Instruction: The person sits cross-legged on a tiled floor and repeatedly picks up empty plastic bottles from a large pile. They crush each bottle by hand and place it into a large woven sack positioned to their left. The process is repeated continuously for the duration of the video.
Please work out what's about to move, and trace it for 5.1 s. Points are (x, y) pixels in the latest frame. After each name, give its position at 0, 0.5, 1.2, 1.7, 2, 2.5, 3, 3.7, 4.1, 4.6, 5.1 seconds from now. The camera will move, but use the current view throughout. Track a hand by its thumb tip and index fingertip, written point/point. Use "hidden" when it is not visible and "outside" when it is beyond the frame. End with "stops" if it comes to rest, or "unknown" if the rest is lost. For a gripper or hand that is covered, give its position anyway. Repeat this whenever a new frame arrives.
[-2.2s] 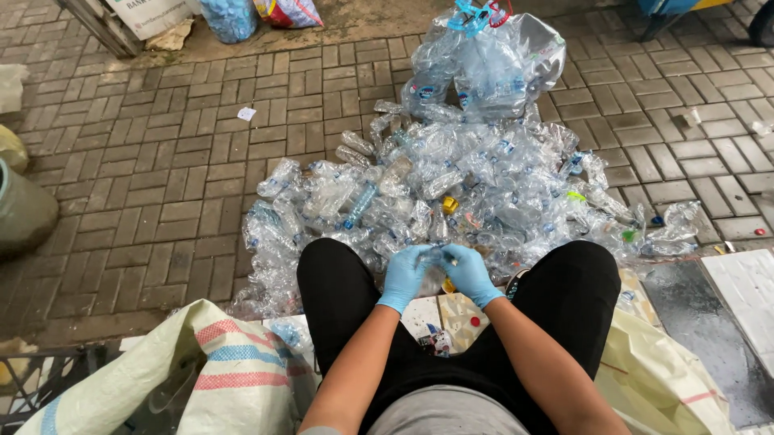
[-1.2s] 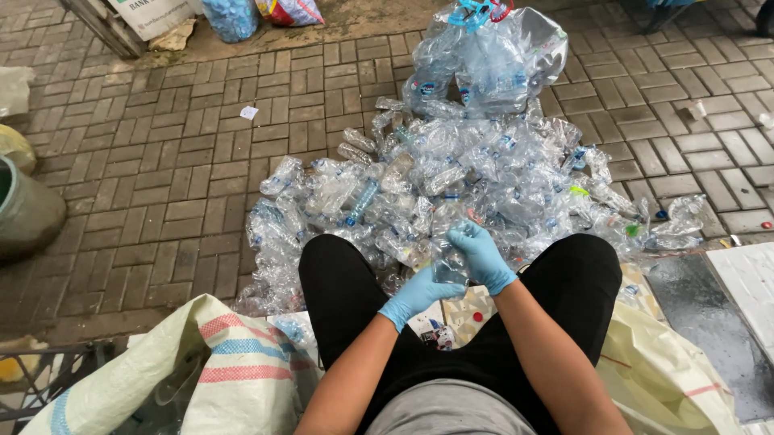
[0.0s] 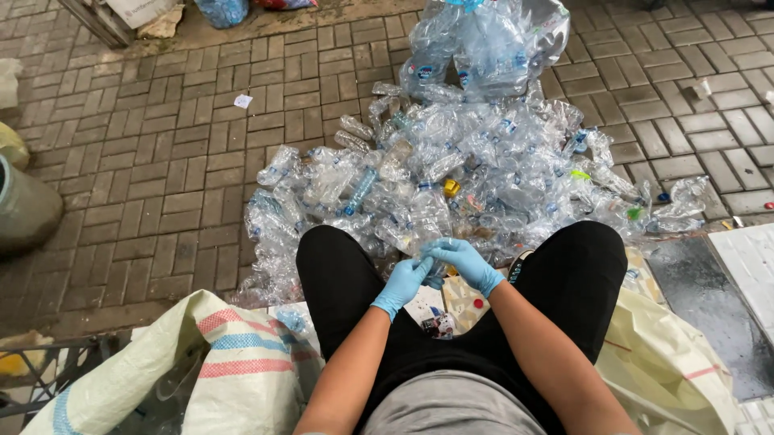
small clear plastic bottle: (432, 263) (423, 264) (427, 268) (426, 263) (429, 259) (442, 252) (444, 238) (446, 238) (443, 229) (462, 262) (447, 216)
left hand: (443, 263)/(442, 269) (423, 254)/(422, 256) (427, 255)/(426, 257) (424, 253)/(425, 253) (436, 264)/(431, 255) (460, 287)/(423, 236) (443, 291)/(462, 250) (463, 271)/(452, 255) (455, 246)/(440, 232) (465, 276)/(483, 279) (461, 243)/(451, 228)
right hand: (431, 250)/(428, 247) (426, 263)/(425, 262) (431, 252)/(428, 253) (430, 259)/(433, 246) (434, 259)/(437, 242) (448, 232)/(457, 226) (491, 198)/(448, 178) (439, 201)/(443, 200) (424, 200)/(435, 198) (481, 198)/(446, 210) (442, 163)/(436, 186)

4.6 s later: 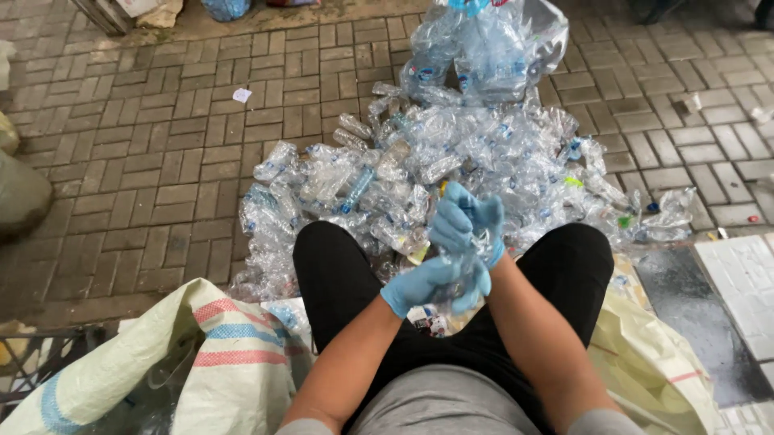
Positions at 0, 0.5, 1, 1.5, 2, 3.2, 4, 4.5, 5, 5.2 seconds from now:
small clear plastic bottle: (460, 256) (445, 212) (436, 206) (451, 226) (448, 197) (186, 332) hidden hidden hidden hidden
left hand: (462, 270)/(480, 274) (459, 239)/(448, 225) (450, 223)/(445, 232) (432, 225)/(458, 248) (476, 222)/(461, 219) (213, 347)/(192, 351) outside (316, 263)/(288, 222) (416, 235)/(383, 187) (410, 232)/(379, 193)
right hand: (480, 194)/(445, 205) (442, 160)/(436, 182) (431, 167)/(425, 175) (474, 159)/(449, 182) (435, 167)/(440, 183) (168, 316)/(152, 306) (188, 288)/(141, 271) (381, 188)/(372, 155) (420, 252)/(426, 238) (431, 288)/(424, 264)

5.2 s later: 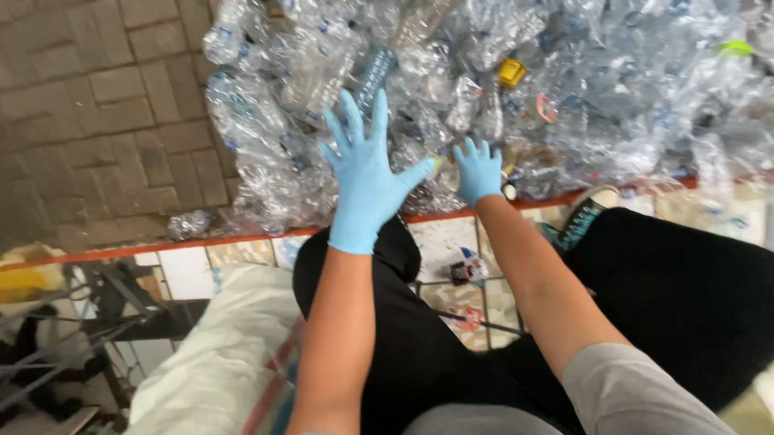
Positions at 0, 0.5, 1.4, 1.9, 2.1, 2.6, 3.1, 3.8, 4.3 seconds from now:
large clear plastic bottle with blue neck: (429, 130) (444, 133) (475, 308) (491, 290) (492, 298) (510, 387) (510, 330) (500, 283) outside
left hand: (438, 164)/(383, 91) (442, 186)/(422, 99) (469, 204)/(465, 175) (497, 269)/(449, 188) (487, 275)/(464, 202) (449, 333)/(491, 255) (450, 340)/(456, 247) (491, 309)/(452, 249) (495, 351)/(518, 343)
right hand: (464, 181)/(456, 148) (454, 172)/(473, 155) (511, 260)/(512, 149) (472, 202)/(503, 181) (471, 222)/(496, 186) (515, 257)/(453, 227) (537, 222)/(501, 164) (482, 162)/(514, 134) (589, 273)/(520, 225)

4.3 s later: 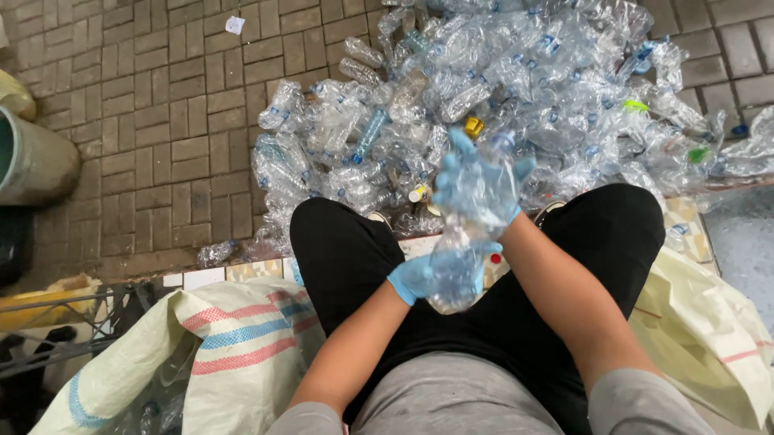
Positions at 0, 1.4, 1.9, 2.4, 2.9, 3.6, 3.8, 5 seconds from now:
large clear plastic bottle with blue neck: (472, 224) (447, 182) (448, 191) (498, 306) (516, 314) (454, 238) (444, 205) (465, 242)
left hand: (466, 258)/(486, 256) (446, 221)/(423, 192) (429, 240)/(440, 219) (452, 287)/(486, 300) (444, 292)/(478, 301) (444, 284)/(445, 269) (449, 252)/(442, 233) (459, 279)/(460, 271)
right hand: (497, 139)/(450, 114) (454, 150)/(468, 135) (498, 140)/(466, 126) (618, 306)/(502, 274) (622, 317)/(561, 318) (451, 185)/(446, 203) (438, 161)/(438, 171) (470, 200)/(450, 195)

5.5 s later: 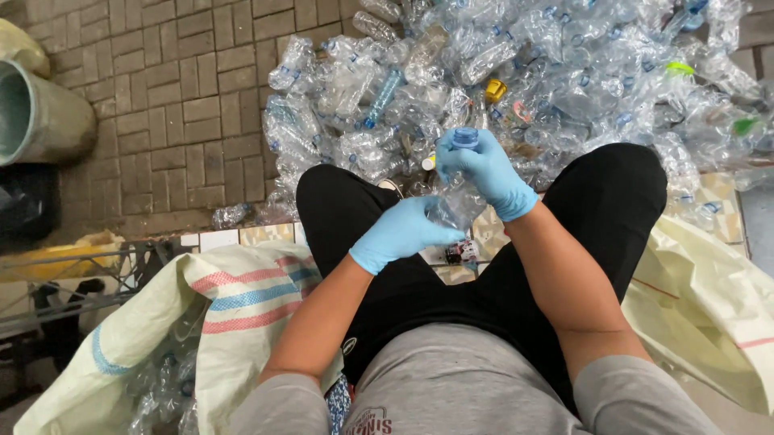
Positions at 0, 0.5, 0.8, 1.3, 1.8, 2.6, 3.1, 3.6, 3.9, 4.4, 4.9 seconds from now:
large clear plastic bottle with blue neck: (457, 197) (442, 165) (441, 153) (339, 152) (150, 396) (205, 337) hidden hidden hidden hidden hidden
woven sack with red and blue stripes: (184, 344) (184, 344) (184, 344) (184, 344) (184, 344) (235, 342) (247, 328) (227, 359) stops
left hand: (462, 242)/(449, 222) (439, 187)/(426, 180) (427, 164)/(428, 164) (338, 179)/(328, 157) (162, 410)/(132, 402) (203, 355)/(160, 349) (197, 296)/(178, 306) (116, 347)/(88, 381) (171, 252)/(120, 227) (419, 110)/(392, 65) (436, 124)/(422, 113)
right hand: (439, 161)/(440, 159) (442, 138)/(441, 138) (440, 128)/(444, 126) (341, 134)/(338, 120) (131, 383)/(123, 365) (239, 325)/(198, 306) (239, 360)/(189, 350) (288, 192)/(244, 171) (426, 90)/(409, 68) (500, 109)/(498, 90) (475, 163)/(478, 157)

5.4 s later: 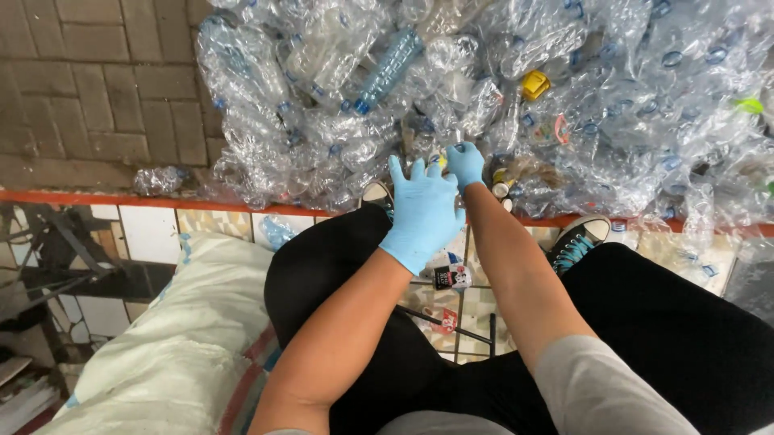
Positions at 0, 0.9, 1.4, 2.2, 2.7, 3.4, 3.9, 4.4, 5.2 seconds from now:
clear ribbed plastic bottle: (469, 135) (543, 235) (549, 320) (549, 346) (542, 276) (552, 309) (576, 405) (557, 267) (586, 433)
left hand: (456, 207)/(447, 183) (516, 248)/(522, 188) (531, 311)/(563, 323) (517, 311)/(545, 337) (569, 322)/(532, 283) (573, 357)/(541, 318) (559, 386)/(579, 385) (571, 296)/(541, 252) (554, 404)/(570, 429)
right hand: (445, 148)/(453, 149) (580, 261)/(592, 248) (614, 305)/(540, 260) (596, 337)/(558, 322) (529, 238)/(538, 223) (550, 277)/(551, 254) (630, 406)/(602, 354) (583, 226)/(584, 221) outside/(618, 400)

